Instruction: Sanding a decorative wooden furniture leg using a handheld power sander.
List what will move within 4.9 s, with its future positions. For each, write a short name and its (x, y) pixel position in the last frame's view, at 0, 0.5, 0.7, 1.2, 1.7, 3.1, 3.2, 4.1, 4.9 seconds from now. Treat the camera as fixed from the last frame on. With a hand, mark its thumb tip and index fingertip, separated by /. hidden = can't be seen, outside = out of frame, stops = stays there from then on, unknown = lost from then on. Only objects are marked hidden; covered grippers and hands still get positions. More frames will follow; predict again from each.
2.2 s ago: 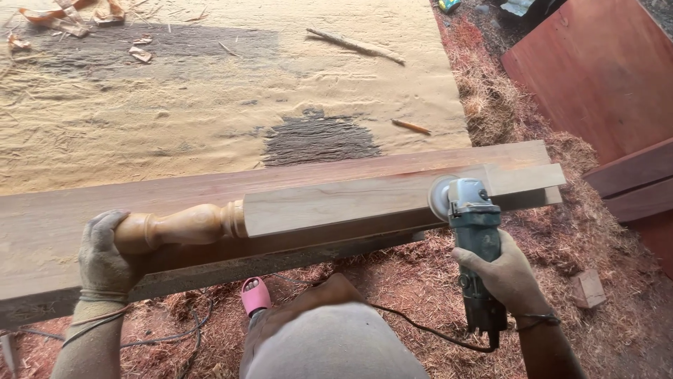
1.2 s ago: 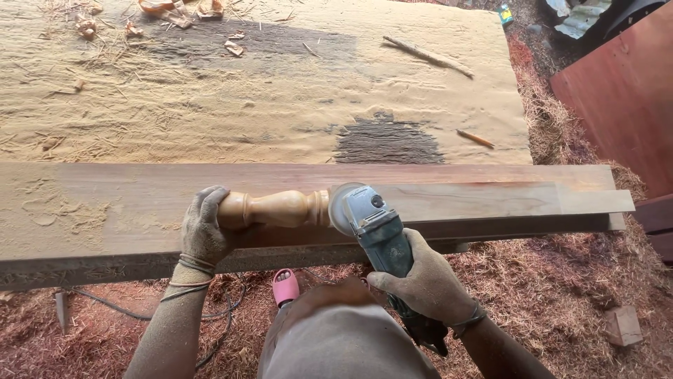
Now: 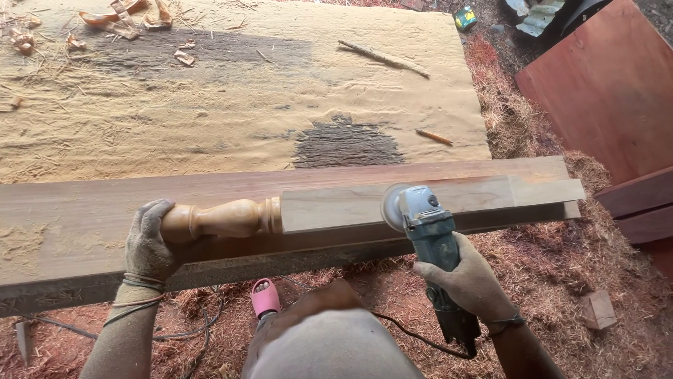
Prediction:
dark green and silver disc sander: (436, 254) (478, 251) (442, 247) (334, 245) (346, 242) (480, 230) (486, 231) (397, 221) (461, 218)
left hand: (205, 236)/(168, 203) (204, 237)/(165, 202) (205, 239)/(166, 202) (206, 236)/(166, 202) (204, 237)/(165, 202) (192, 231)/(153, 194) (187, 231)/(149, 194) (305, 207)/(298, 168) (314, 219)/(295, 177)
right hand: (415, 266)/(430, 244) (457, 254)/(469, 244) (424, 256)/(439, 239) (312, 271)/(339, 228) (324, 265)/(349, 225) (461, 237)/(471, 224) (468, 237)/(477, 225) (377, 241)/(399, 207) (444, 229)/(458, 210)

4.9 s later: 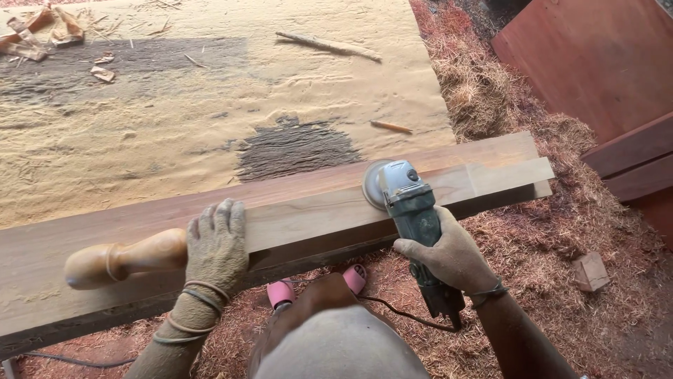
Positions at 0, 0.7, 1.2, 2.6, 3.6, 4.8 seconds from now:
dark green and silver disc sander: (419, 230) (449, 225) (356, 228) (427, 159) (424, 161) (438, 157)
left hand: (265, 243)/(236, 201) (261, 247)/(233, 202) (269, 247)/(234, 197) (410, 235)/(405, 197) (409, 224)/(401, 195) (408, 226)/(404, 201)
right hand: (398, 247)/(416, 219) (430, 237)/(446, 218) (343, 259)/(358, 217) (429, 157)/(421, 151) (424, 152)/(419, 151) (437, 156)/(423, 151)

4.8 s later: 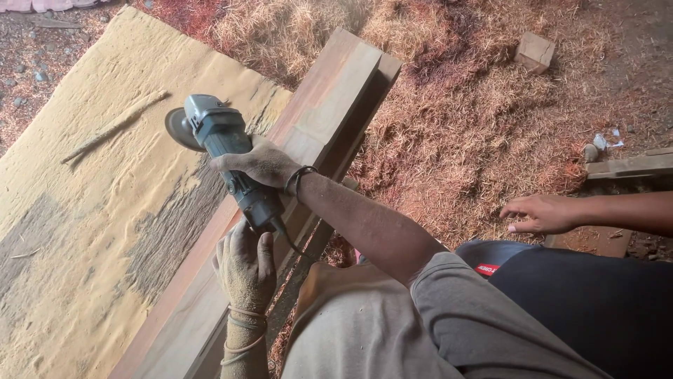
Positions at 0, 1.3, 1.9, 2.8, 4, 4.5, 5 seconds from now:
dark green and silver disc sander: (230, 156) (222, 156) (226, 262) (215, 333) (294, 249) (320, 211) (342, 183)
left hand: (269, 235)/(248, 215) (239, 288)/(186, 263) (188, 354)/(98, 355) (183, 366)/(102, 346) (195, 345)/(117, 339) (196, 350)/(126, 337) (199, 363)/(125, 340)
right hand: (214, 167)/(221, 158) (208, 168)/(216, 154) (223, 299)/(226, 247) (218, 378)/(217, 315) (286, 285)/(294, 232) (314, 244)/(319, 202) (334, 213)/(338, 175)

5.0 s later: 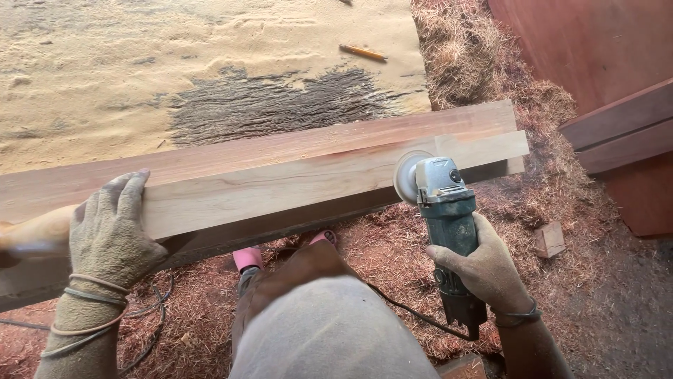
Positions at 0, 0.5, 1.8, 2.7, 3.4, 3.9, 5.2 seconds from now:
dark green and silver disc sander: (451, 234) (478, 233) (394, 199) (428, 197) (358, 193) (423, 187) (445, 190)
left hand: (169, 246)/(139, 170) (173, 242)/(132, 167) (205, 231)/(180, 156) stops
right hand: (430, 250)/(445, 223) (453, 244)/(469, 224) (371, 220)/(391, 185) (406, 212)/(426, 187) (337, 220)/(361, 177) (402, 201)/(420, 176) (425, 201)/(442, 176)

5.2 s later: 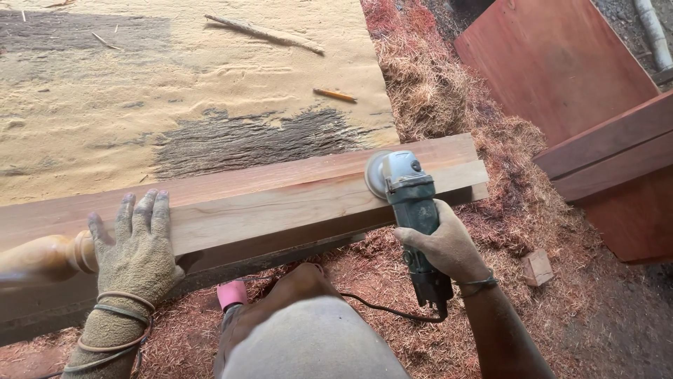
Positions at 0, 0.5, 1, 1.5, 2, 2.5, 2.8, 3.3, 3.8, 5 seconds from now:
dark green and silver disc sander: (416, 221) (433, 226) (345, 255) (396, 255) (438, 253) (371, 251) (368, 248) (424, 247) (452, 241) (450, 243)
right hand: (397, 233)/(413, 208) (412, 237)/(429, 216) (331, 288)/(350, 242) (378, 278)/(393, 243) (417, 267)/(432, 242) (356, 278)/(372, 239) (352, 276)/(368, 234) (404, 264)/(416, 235) (433, 253)/(444, 232) (433, 257)/(446, 234)

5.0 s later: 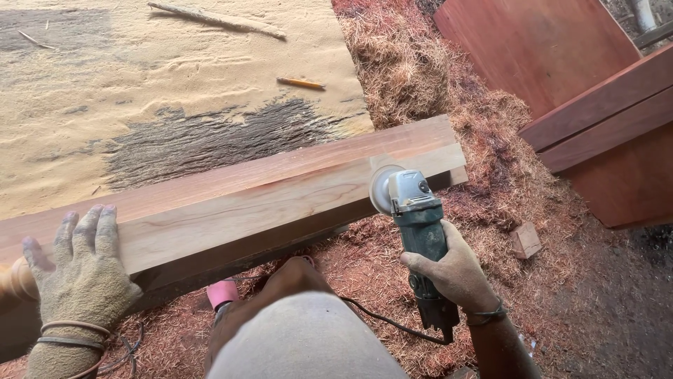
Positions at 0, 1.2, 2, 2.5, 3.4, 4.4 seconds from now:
dark green and silver disc sander: (424, 240) (425, 233) (370, 234) (410, 213) (391, 214) (488, 214)
right hand: (405, 257)/(421, 229) (404, 249)/(419, 223) (354, 258)/(369, 219) (388, 225)/(402, 205) (371, 230)/(387, 204) (498, 222)/(469, 199)

